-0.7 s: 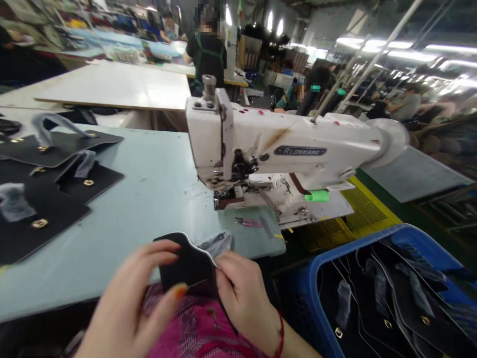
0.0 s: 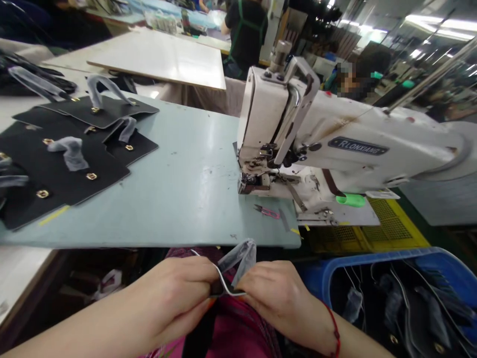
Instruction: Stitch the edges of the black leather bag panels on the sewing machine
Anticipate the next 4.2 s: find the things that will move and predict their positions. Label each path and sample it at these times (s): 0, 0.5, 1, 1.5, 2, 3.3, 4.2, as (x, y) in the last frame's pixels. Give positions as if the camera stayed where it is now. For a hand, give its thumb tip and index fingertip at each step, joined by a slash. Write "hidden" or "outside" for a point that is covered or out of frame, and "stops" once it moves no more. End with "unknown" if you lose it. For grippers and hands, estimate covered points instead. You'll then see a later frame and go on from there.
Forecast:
black leather bag panel with plastic-wrapped handle: (218, 283) (209, 263) (216, 236) (221, 244) (229, 253) (227, 258) (243, 245)
left hand: (210, 290)/(209, 314) (187, 251)/(206, 248) (204, 224)/(205, 203) (211, 230)/(207, 235) (215, 241)/(213, 243) (212, 246)/(210, 243) (237, 239)/(245, 242)
right hand: (237, 294)/(237, 297) (265, 240)/(268, 262) (250, 223)/(245, 234) (257, 223)/(252, 220) (262, 220)/(265, 222) (256, 223)/(254, 220) (248, 239)/(246, 242)

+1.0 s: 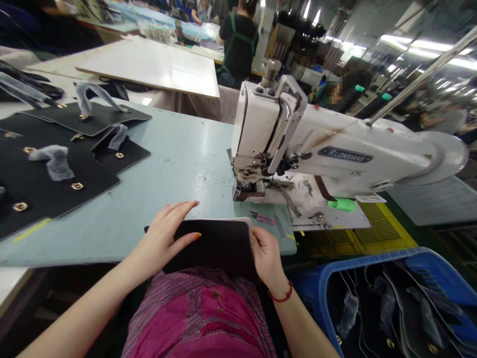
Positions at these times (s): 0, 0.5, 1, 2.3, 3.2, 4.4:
black leather bag panel with plastic-wrapped handle: (211, 247) (216, 255) (225, 264) (222, 269) (239, 255) (144, 242)
left hand: (199, 234)/(200, 212) (206, 240)/(202, 245) (210, 251)/(208, 253) (207, 257)/(205, 253) (233, 249)/(241, 252) (54, 271)/(76, 254)
right hand: (245, 232)/(241, 243) (253, 231)/(248, 228) (258, 229)/(260, 230) (251, 232)/(250, 229) (243, 248)/(242, 252) (218, 211)/(222, 199)

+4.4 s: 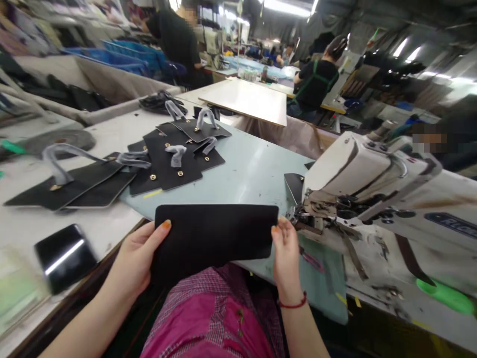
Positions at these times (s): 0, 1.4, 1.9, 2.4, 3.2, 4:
black leather bag panel with plastic-wrapped handle: (216, 235) (264, 216) (279, 200) (279, 212) (282, 207) (276, 201)
left hand: (171, 230)/(178, 223) (264, 230)/(262, 233) unknown
right hand: (275, 233)/(279, 223) (281, 252)/(267, 267) (292, 222)/(281, 232) (293, 222)/(281, 231) (292, 222)/(283, 237) (290, 216)/(276, 223)

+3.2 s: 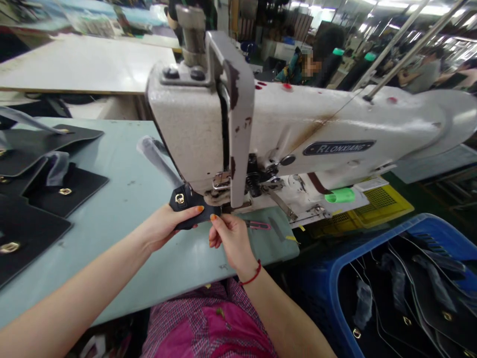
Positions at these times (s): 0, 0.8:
right hand: (212, 214)/(211, 235) (210, 207)/(199, 224)

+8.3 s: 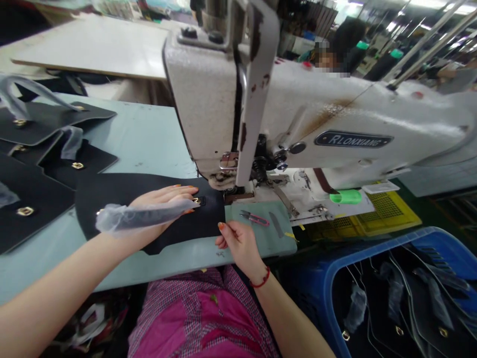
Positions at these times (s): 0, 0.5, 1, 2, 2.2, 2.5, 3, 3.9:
black leather bag panel with plastic-wrapped handle: (153, 204) (150, 201) (156, 208) (174, 199) stops
left hand: (181, 203)/(192, 199) (183, 206)/(194, 204) (186, 193)/(190, 188) (209, 219)/(218, 220) (211, 196)/(209, 213) (214, 198)/(205, 215) (210, 198)/(205, 217) (218, 200)/(208, 216)
right hand: (220, 223)/(219, 239) (220, 221)/(219, 239) (220, 208)/(221, 227) (217, 193)/(219, 214) (217, 194)/(219, 216) (230, 194)/(218, 209) (221, 196)/(217, 210) (226, 221)/(222, 223)

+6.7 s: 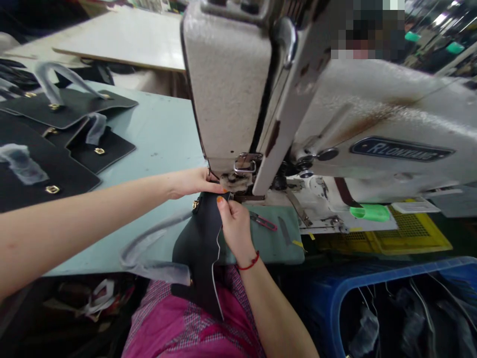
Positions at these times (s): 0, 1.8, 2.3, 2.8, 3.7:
black leather bag panel with plastic-wrapped handle: (200, 244) (214, 265) (217, 268) (217, 253) (214, 225)
right hand: (221, 198)/(228, 219) (229, 236)/(232, 253) (231, 234)/(235, 252) (229, 218)/(234, 234) (229, 196)/(231, 213)

